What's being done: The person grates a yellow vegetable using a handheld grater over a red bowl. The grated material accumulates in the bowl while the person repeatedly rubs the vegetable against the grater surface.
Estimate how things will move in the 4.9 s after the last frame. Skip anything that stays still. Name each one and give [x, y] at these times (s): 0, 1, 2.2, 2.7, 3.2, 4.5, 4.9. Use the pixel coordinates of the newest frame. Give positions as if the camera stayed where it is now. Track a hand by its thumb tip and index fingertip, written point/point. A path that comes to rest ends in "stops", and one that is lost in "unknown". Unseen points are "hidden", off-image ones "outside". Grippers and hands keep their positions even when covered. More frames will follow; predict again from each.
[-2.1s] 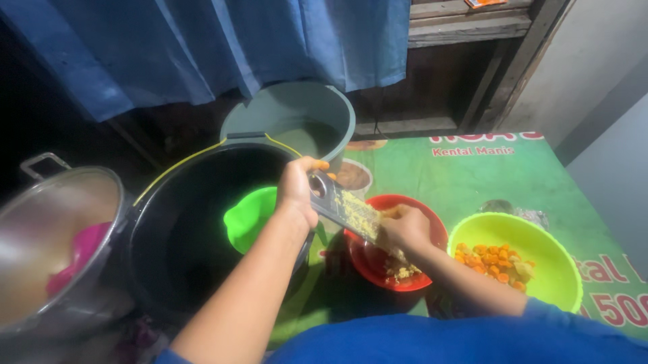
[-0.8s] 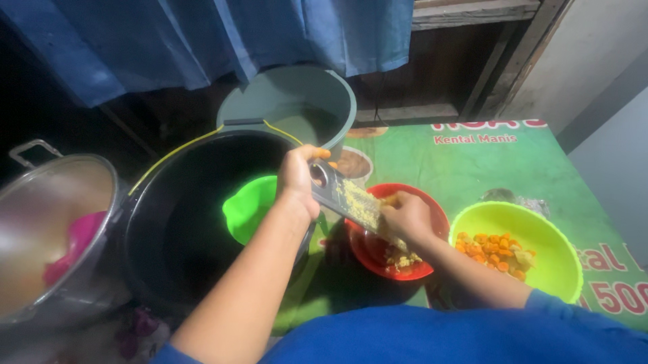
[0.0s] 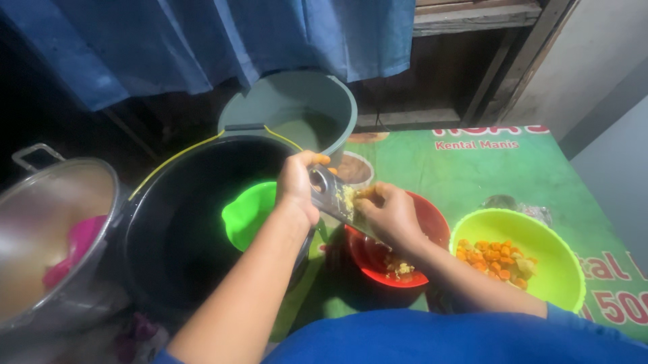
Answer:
yellow ginger piece: [362, 197] [369, 201] [387, 211] [388, 211] [387, 208] [376, 203] [360, 198]
right hand: [365, 205]/[366, 203] [372, 211]/[370, 206] [380, 216]/[381, 213] [380, 217]/[383, 215] [382, 216]/[382, 213] [375, 209]/[374, 205] [364, 207]/[364, 201]

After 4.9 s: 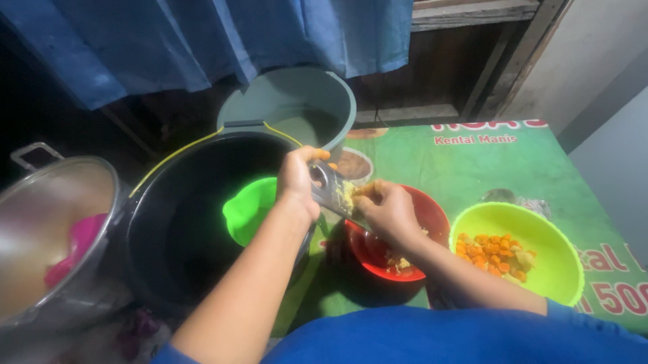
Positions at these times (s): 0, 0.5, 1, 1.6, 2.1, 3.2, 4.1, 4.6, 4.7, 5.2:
flat metal hand grater: [352, 206] [362, 209] [356, 210] [356, 212] [360, 211] stops
yellow ginger piece: [360, 193] [381, 197] [356, 187] [361, 193] [365, 191] [363, 191] [369, 192] [372, 197] [381, 200] [381, 196]
right hand: [364, 202]/[365, 197] [375, 206]/[383, 197] [358, 194]/[359, 188] [360, 198]/[361, 191] [362, 197]/[363, 192] [365, 198]/[363, 192] [373, 202]/[367, 195] [371, 203]/[369, 198] [374, 203]/[373, 199] [374, 199]/[373, 195]

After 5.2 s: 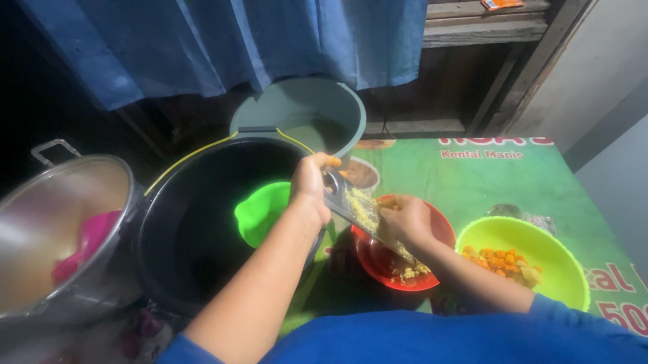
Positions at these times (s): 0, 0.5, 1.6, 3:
yellow ginger piece: [386, 205] [381, 203] [354, 193] [384, 205]
left hand: [330, 155]/[336, 162] [330, 156]/[337, 162] [329, 157]/[336, 164] [328, 155]/[332, 146]
right hand: [379, 207]/[378, 204] [375, 207]/[373, 202] [359, 202]/[356, 193] [378, 209]/[376, 204]

